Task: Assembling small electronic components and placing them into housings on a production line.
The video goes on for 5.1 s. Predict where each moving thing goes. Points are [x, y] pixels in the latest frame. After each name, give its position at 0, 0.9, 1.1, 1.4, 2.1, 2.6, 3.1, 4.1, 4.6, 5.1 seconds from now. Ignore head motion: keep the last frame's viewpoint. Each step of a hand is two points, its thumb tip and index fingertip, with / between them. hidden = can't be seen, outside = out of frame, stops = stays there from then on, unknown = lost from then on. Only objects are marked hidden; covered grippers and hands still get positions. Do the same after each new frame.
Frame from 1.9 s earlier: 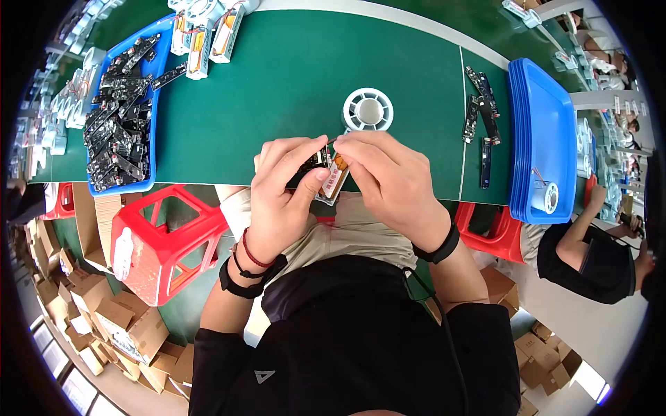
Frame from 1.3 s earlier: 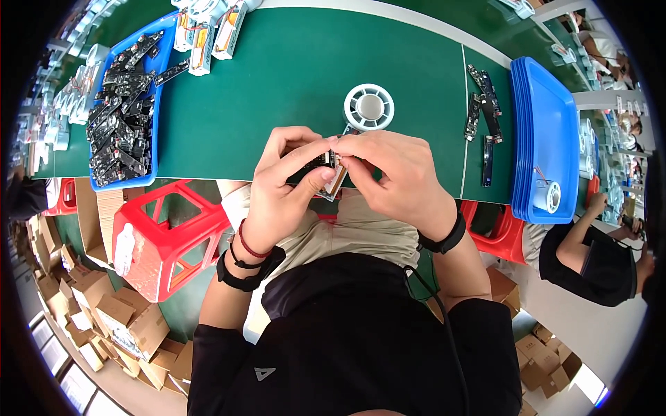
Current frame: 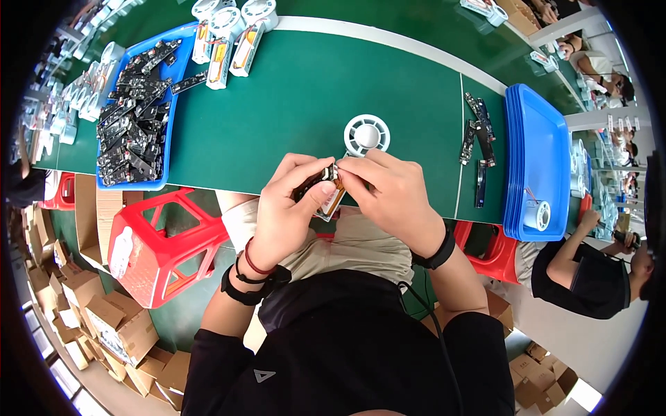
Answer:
pale blue handheld fan housing: [351, 164] [354, 172] [356, 172] [360, 163] [348, 200] [368, 193] [371, 187] outside outside outside
pale blue handheld fan housing: [252, 36] [252, 36] [252, 36] [252, 36] [252, 36] [252, 36] [252, 36] [252, 36] [262, 40] [352, 116]
black circuit board: [314, 182] [324, 191] [326, 190] [341, 173] [327, 205] [364, 224] [374, 218] outside outside outside
black circuit board: [475, 107] [475, 107] [475, 107] [475, 107] [475, 107] [475, 107] [475, 107] hidden hidden [460, 84]
left hand: [331, 188]/[331, 160] [336, 194]/[345, 178] [343, 196]/[349, 181] [350, 180]/[354, 158] [350, 174]/[352, 163] [341, 180]/[340, 163] [359, 169]/[347, 177] [256, 69]/[248, 57] [263, 73]/[267, 61] [345, 149]/[345, 138]
right hand: [348, 170]/[345, 164] [359, 185]/[350, 172] [361, 187]/[352, 173] [363, 180]/[359, 163] [366, 179]/[362, 164] [359, 178]/[361, 166] [366, 161]/[369, 157] [403, 5]/[415, 9] [461, 109]/[462, 107] [432, 125]/[436, 118]

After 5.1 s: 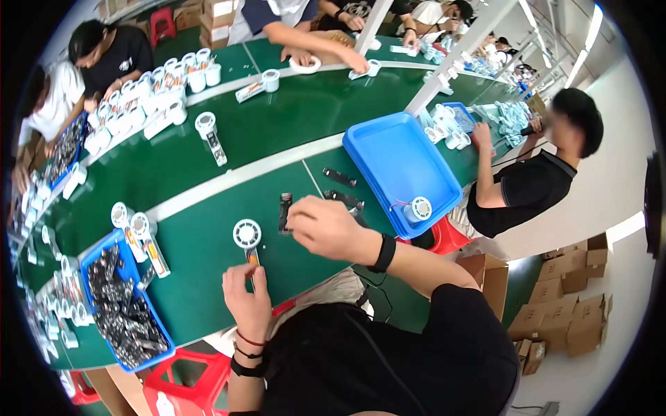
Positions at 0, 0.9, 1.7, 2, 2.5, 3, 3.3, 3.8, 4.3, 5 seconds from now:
black circuit board: [285, 213] [228, 272] [235, 266] [233, 266] [229, 268] [234, 270] [233, 264] [234, 269] [237, 278] [234, 269]
left hand: [260, 273]/[255, 267] [239, 274]/[227, 267] [245, 263]/[241, 247] [248, 265]/[243, 248] [246, 262]/[242, 247] [251, 264]/[247, 250] [253, 260]/[251, 247] [254, 270]/[256, 257] [255, 273]/[248, 258] [257, 268]/[250, 249]
right hand: [295, 231]/[293, 227] [271, 264]/[264, 250] [249, 258]/[246, 249] [250, 255]/[247, 250] [249, 256]/[239, 251] [250, 256]/[245, 249] [254, 251]/[249, 246] [259, 258]/[251, 250] [259, 259]/[256, 253] [258, 254]/[253, 249]

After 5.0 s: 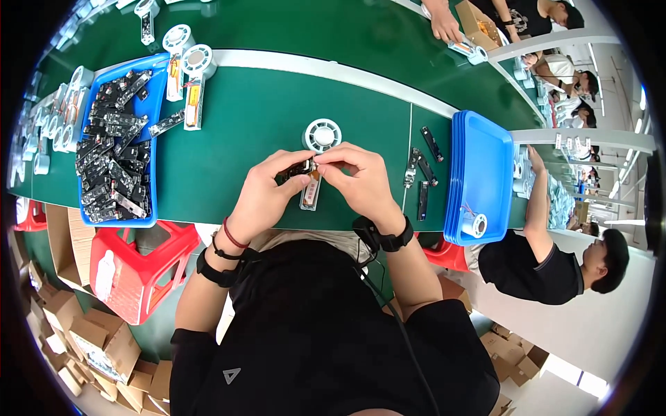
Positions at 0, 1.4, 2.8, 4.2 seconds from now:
black circuit board: [296, 171] [289, 181] [286, 184] [300, 174]
left hand: [307, 179]/[313, 155] [297, 189]/[298, 165] [296, 190]/[307, 166] [314, 180]/[313, 167]
right hand: [320, 166]/[317, 157] [332, 161]/[334, 154] [313, 179]/[319, 170] [321, 172]/[319, 162]

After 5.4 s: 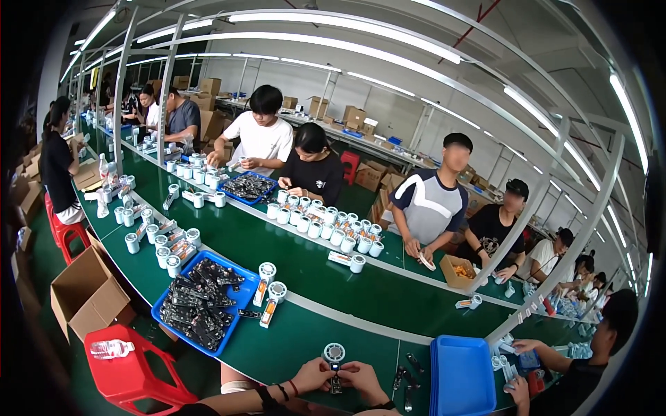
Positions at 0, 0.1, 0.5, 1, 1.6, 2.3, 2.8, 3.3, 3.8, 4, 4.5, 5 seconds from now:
pale blue handheld fan housing: [335, 366] [333, 367] [333, 352] [364, 302] [323, 281] stops
pale blue handheld fan housing: [272, 304] [272, 304] [272, 304] [276, 310] [328, 358] stops
black circuit board: [336, 379] [334, 379] [334, 364] [363, 313] [321, 289] stops
bunch of black circuit boards: [208, 281] [208, 281] [208, 281] [208, 281] [208, 281] [206, 282] [212, 279] [218, 291] [198, 263] [210, 267] [381, 378] [384, 369]
left hand: [336, 370]/[329, 372] [338, 378]/[328, 378] [334, 365]/[319, 356] [275, 337]/[270, 324] [322, 385]/[321, 371] [201, 297]/[220, 273] [200, 299]/[221, 273] [207, 299]/[217, 281] [195, 273]/[200, 254] [212, 283]/[207, 269] [392, 378]/[388, 379] [328, 377]/[334, 358]
right hand: [340, 370]/[340, 369] [338, 372]/[338, 372] [327, 360]/[336, 362] [359, 304]/[365, 307] [406, 396]/[418, 382] [372, 374]/[375, 362] [370, 388]/[372, 375] [371, 381]/[373, 371] [385, 382]/[387, 375] [389, 386]/[391, 377] [387, 378]/[388, 372] [393, 399]/[396, 391]

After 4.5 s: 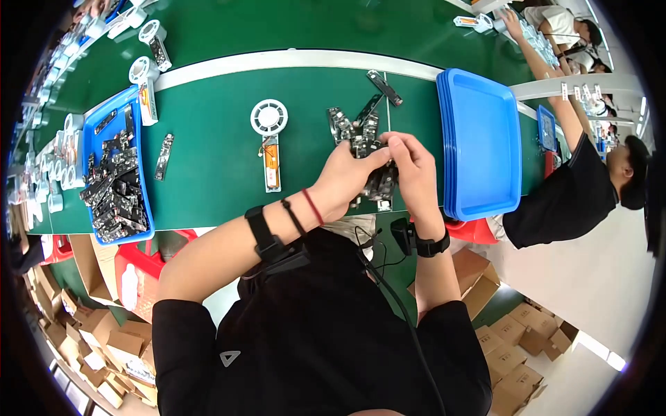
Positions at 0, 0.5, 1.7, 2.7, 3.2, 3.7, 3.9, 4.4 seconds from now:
pale blue handheld fan housing: [271, 142] [271, 142] [271, 142] [269, 173] [272, 174] [279, 168] [266, 174] [279, 169]
black circuit board: hidden hidden [260, 179] [255, 187] [248, 193] [253, 192] [237, 201] [260, 191]
left hand: [387, 155]/[382, 151] [280, 186]/[273, 153] [258, 180]/[276, 173] [255, 190]/[265, 174] [253, 194]/[252, 177] [258, 195]/[259, 183] [249, 202]/[254, 194] [262, 192]/[268, 181]
right hand: [380, 150]/[380, 133] [394, 181]/[396, 167] [279, 169]/[278, 159] [270, 189]/[265, 181] [265, 184]/[263, 178] [276, 189]/[267, 181] [272, 191]/[258, 183] [271, 182]/[272, 178]

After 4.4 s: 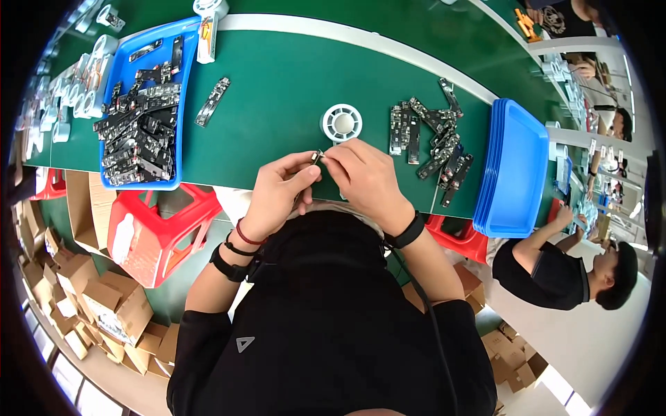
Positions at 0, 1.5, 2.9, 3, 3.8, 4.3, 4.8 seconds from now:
left hand: [314, 168]/[320, 158] [315, 173]/[316, 159] [321, 164]/[324, 143] [322, 162]/[324, 142] [319, 172]/[320, 149] [322, 171]/[325, 149] [307, 174]/[312, 153]
right hand: [328, 160]/[331, 156] [327, 163]/[330, 158] [353, 155]/[349, 146] [352, 155]/[349, 146] [336, 163]/[331, 153] [338, 159]/[330, 147] [332, 166]/[324, 156]

